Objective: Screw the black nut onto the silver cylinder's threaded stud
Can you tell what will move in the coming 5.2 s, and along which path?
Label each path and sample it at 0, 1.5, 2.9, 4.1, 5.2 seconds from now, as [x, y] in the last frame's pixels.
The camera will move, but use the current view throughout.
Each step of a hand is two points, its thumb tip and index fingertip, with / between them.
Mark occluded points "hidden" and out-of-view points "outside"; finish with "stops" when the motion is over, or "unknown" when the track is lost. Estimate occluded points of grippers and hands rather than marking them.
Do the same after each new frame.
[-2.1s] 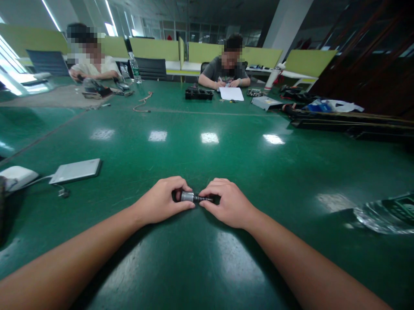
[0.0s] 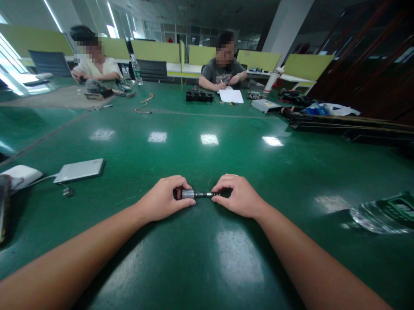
black nut: [211, 195] [200, 199] [203, 198] [211, 193] [199, 199]
right hand: [213, 197]/[212, 195] [202, 203]/[199, 199] [206, 202]/[204, 199] [215, 194]/[212, 193] [200, 202]/[198, 199]

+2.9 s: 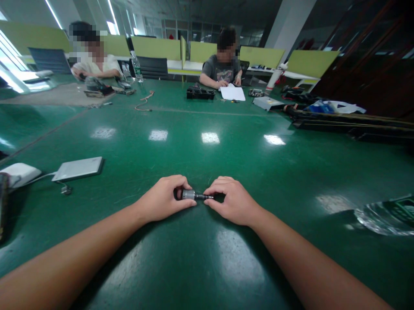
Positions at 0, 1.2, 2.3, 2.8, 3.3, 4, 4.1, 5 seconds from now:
black nut: [204, 197] [211, 192] [199, 198] [201, 197] [202, 197] [204, 197] [205, 197] [213, 195]
right hand: [206, 201]/[204, 198] [216, 194]/[213, 192] [201, 201]/[198, 199] [203, 201]/[200, 199] [205, 202]/[202, 199] [206, 201]/[205, 198] [207, 201]/[206, 199] [216, 196]/[215, 195]

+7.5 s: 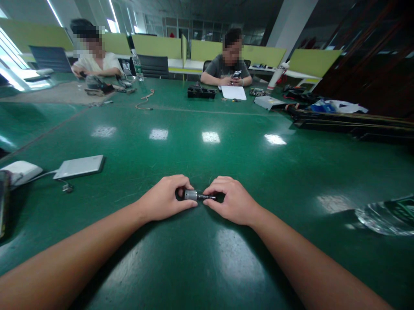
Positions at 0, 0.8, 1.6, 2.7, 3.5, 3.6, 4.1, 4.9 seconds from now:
black nut: [203, 197] [207, 196] [211, 194] [199, 198] [202, 198] [202, 198] [203, 197] [206, 197]
right hand: [205, 201]/[204, 198] [210, 199]/[209, 198] [213, 196]/[212, 195] [201, 201]/[199, 198] [205, 201]/[202, 199] [205, 201]/[202, 198] [206, 201]/[203, 198] [207, 201]/[207, 198]

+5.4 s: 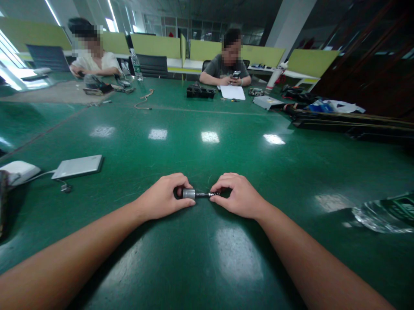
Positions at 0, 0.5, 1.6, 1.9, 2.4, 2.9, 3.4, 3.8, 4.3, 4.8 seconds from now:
black nut: [209, 195] [212, 195] [199, 198] [199, 197] [201, 197] [202, 197] [206, 196] [212, 195] [211, 195] [199, 197]
right hand: [212, 198]/[212, 196] [212, 198]/[212, 196] [200, 200]/[197, 198] [200, 200]/[198, 197] [203, 201]/[201, 198] [204, 200]/[202, 198] [208, 200]/[206, 198] [216, 197]/[212, 195] [215, 196]/[212, 195] [201, 200]/[198, 197]

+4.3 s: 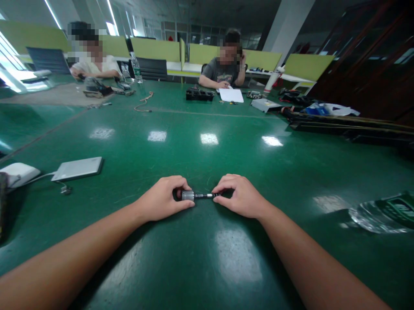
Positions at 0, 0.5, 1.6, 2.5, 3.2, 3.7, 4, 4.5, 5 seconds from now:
black nut: [212, 196] [199, 199] [200, 199] [201, 199] [202, 199] [205, 198] [211, 197] [207, 198] [198, 200]
right hand: [215, 198]/[212, 196] [202, 201]/[199, 198] [202, 203]/[198, 200] [202, 203]/[202, 200] [205, 203]/[203, 200] [208, 202]/[206, 200] [215, 199]/[213, 197] [211, 201]/[208, 198] [199, 203]/[196, 200]

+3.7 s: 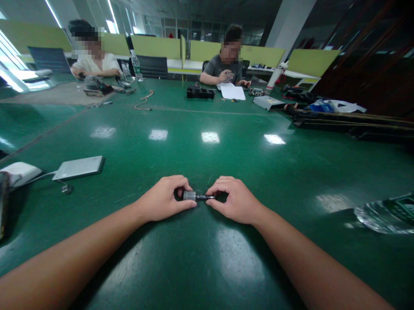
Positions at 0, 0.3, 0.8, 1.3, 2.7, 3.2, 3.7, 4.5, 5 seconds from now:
right hand: [208, 201]/[207, 200] [215, 198]/[213, 197] [212, 200]/[209, 198] [200, 203]/[197, 200] [205, 203]/[204, 201] [207, 202]/[206, 200] [210, 202]/[208, 200] [214, 199]/[211, 195] [200, 202]/[199, 199]

